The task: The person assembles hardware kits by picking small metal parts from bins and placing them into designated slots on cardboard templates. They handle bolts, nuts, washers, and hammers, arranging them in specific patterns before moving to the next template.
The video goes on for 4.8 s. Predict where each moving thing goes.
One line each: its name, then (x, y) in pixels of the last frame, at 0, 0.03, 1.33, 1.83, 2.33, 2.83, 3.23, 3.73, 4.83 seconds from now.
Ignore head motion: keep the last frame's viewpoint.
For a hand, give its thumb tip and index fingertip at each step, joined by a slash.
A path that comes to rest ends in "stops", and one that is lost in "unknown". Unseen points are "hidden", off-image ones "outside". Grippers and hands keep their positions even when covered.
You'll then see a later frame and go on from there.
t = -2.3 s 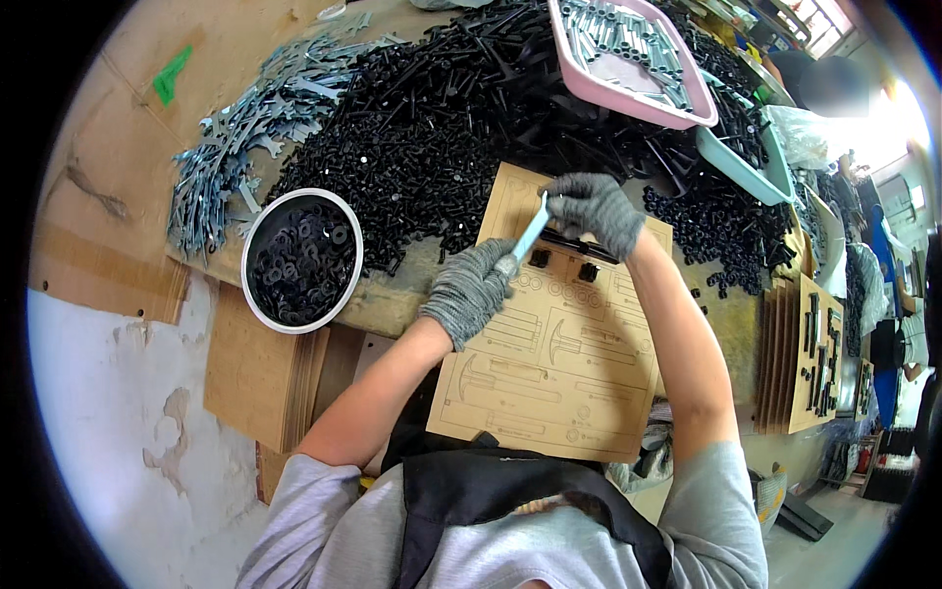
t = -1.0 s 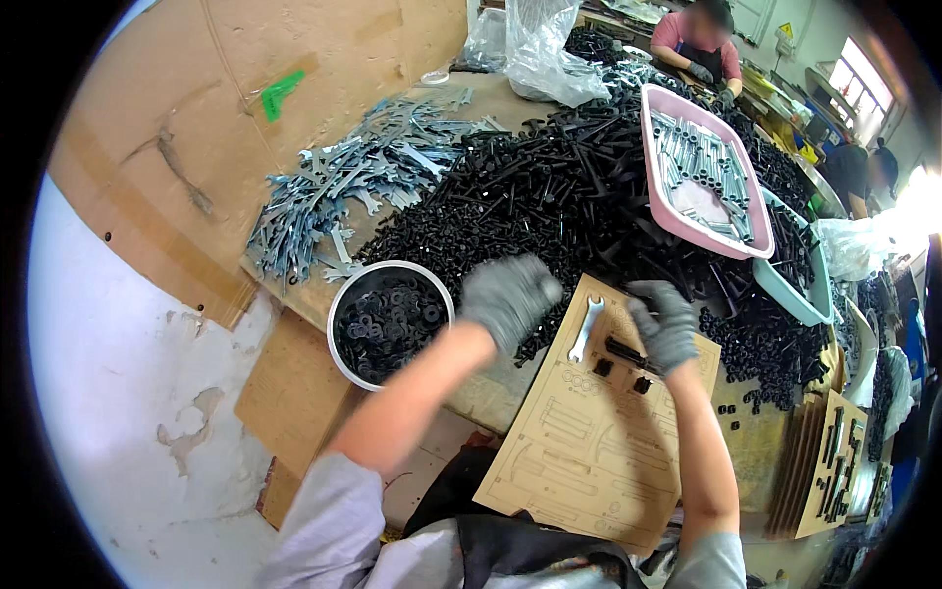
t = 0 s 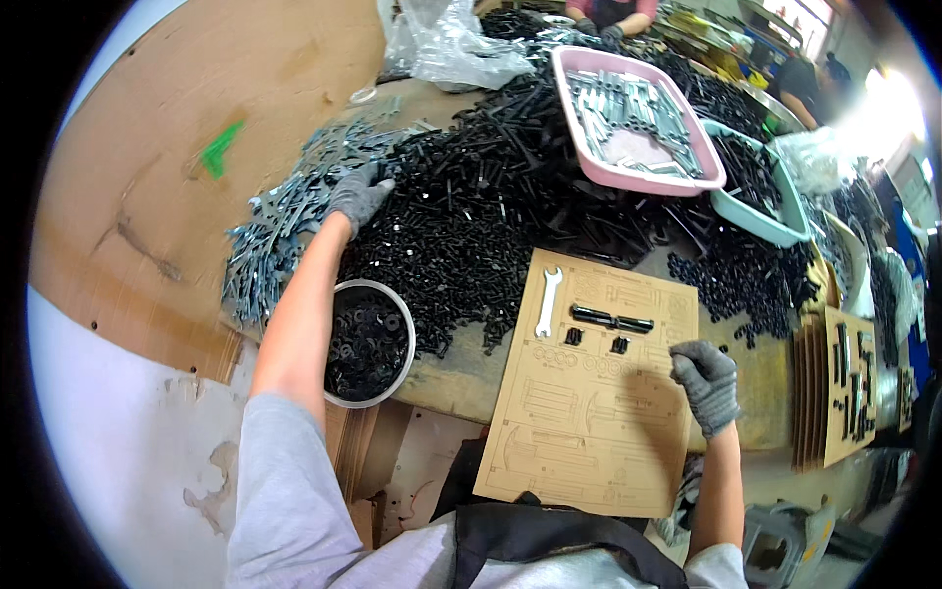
left hand: (389, 184)/(382, 168) (386, 185)/(379, 169) (666, 353)/(668, 347) (653, 361)/(652, 344) (501, 223)/(501, 214) (429, 210)/(436, 200) (381, 187)/(383, 181) (402, 206)/(409, 193) (560, 462)/(558, 446)
right hand: (677, 359)/(676, 354) (674, 360)/(672, 354) (682, 376)/(690, 363) (680, 369)/(686, 356) (714, 360)/(717, 348) (714, 360)/(714, 352) (712, 361)/(712, 353) (714, 358)/(707, 355) (625, 434)/(621, 420)

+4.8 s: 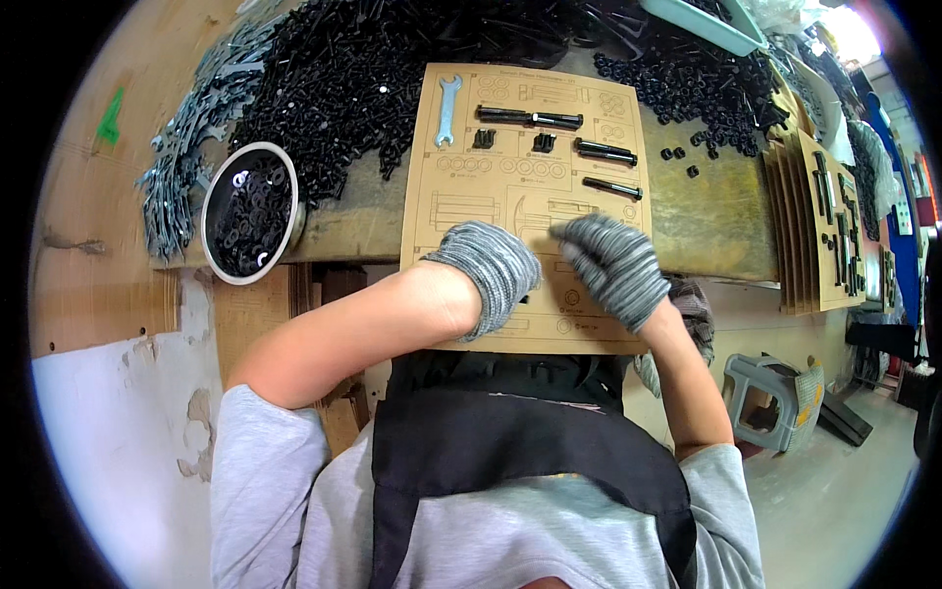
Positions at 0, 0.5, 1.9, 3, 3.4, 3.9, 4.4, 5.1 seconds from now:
long black bolt: (524, 299) (485, 321) (496, 323) stops
black hammer-shaped T-bolt: hidden hidden hidden hidden hidden hidden (585, 197) (571, 225)
left hand: (496, 293)/(492, 274) (456, 332)/(453, 304) (552, 162)/(530, 170) (558, 214)/(552, 196) (557, 212)/(545, 198) (550, 209)/(548, 198) (547, 197)/(547, 176) (535, 215)/(524, 195)
right hand: (570, 248)/(562, 232) (521, 331)/(515, 316) (656, 26)/(662, 21) (585, 220)/(582, 210) (624, 112)/(619, 103) (625, 44)/(626, 35) (610, 207)/(613, 191) (616, 114)/(620, 107)

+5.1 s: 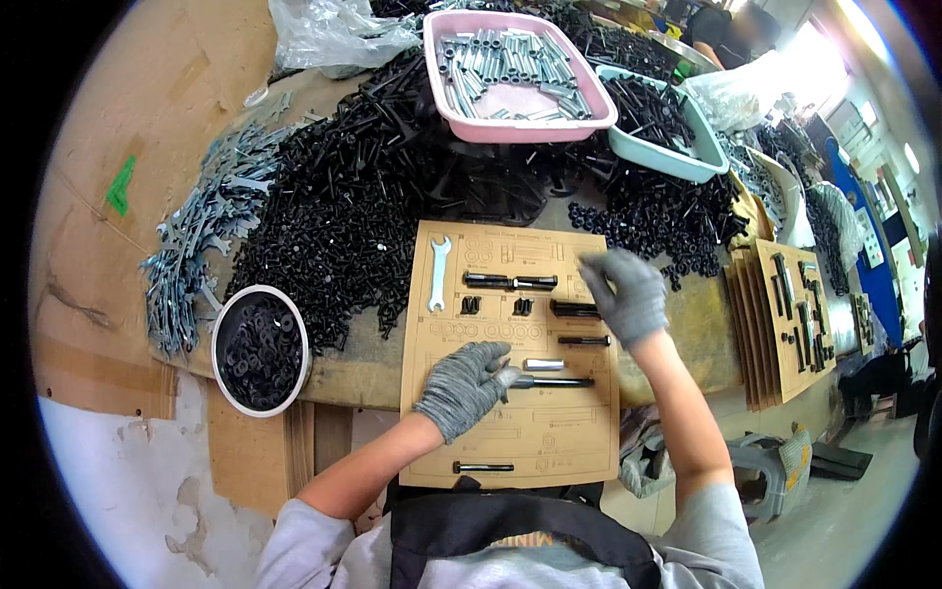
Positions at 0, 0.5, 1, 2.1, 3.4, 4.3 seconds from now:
large black hammer-shaped T-bolt: hidden hidden hidden (465, 321) (458, 428) (472, 428)
left hand: (514, 372)/(504, 352) (479, 256)/(475, 244) (503, 219)/(497, 213) (469, 356)/(475, 337) (470, 380)/(469, 361) (269, 344)/(267, 331)
right hand: (584, 276)/(587, 267) (547, 217)/(554, 214) (532, 220)/(546, 201) (508, 360)/(507, 345) (605, 363)/(608, 344) (673, 316)/(671, 312)

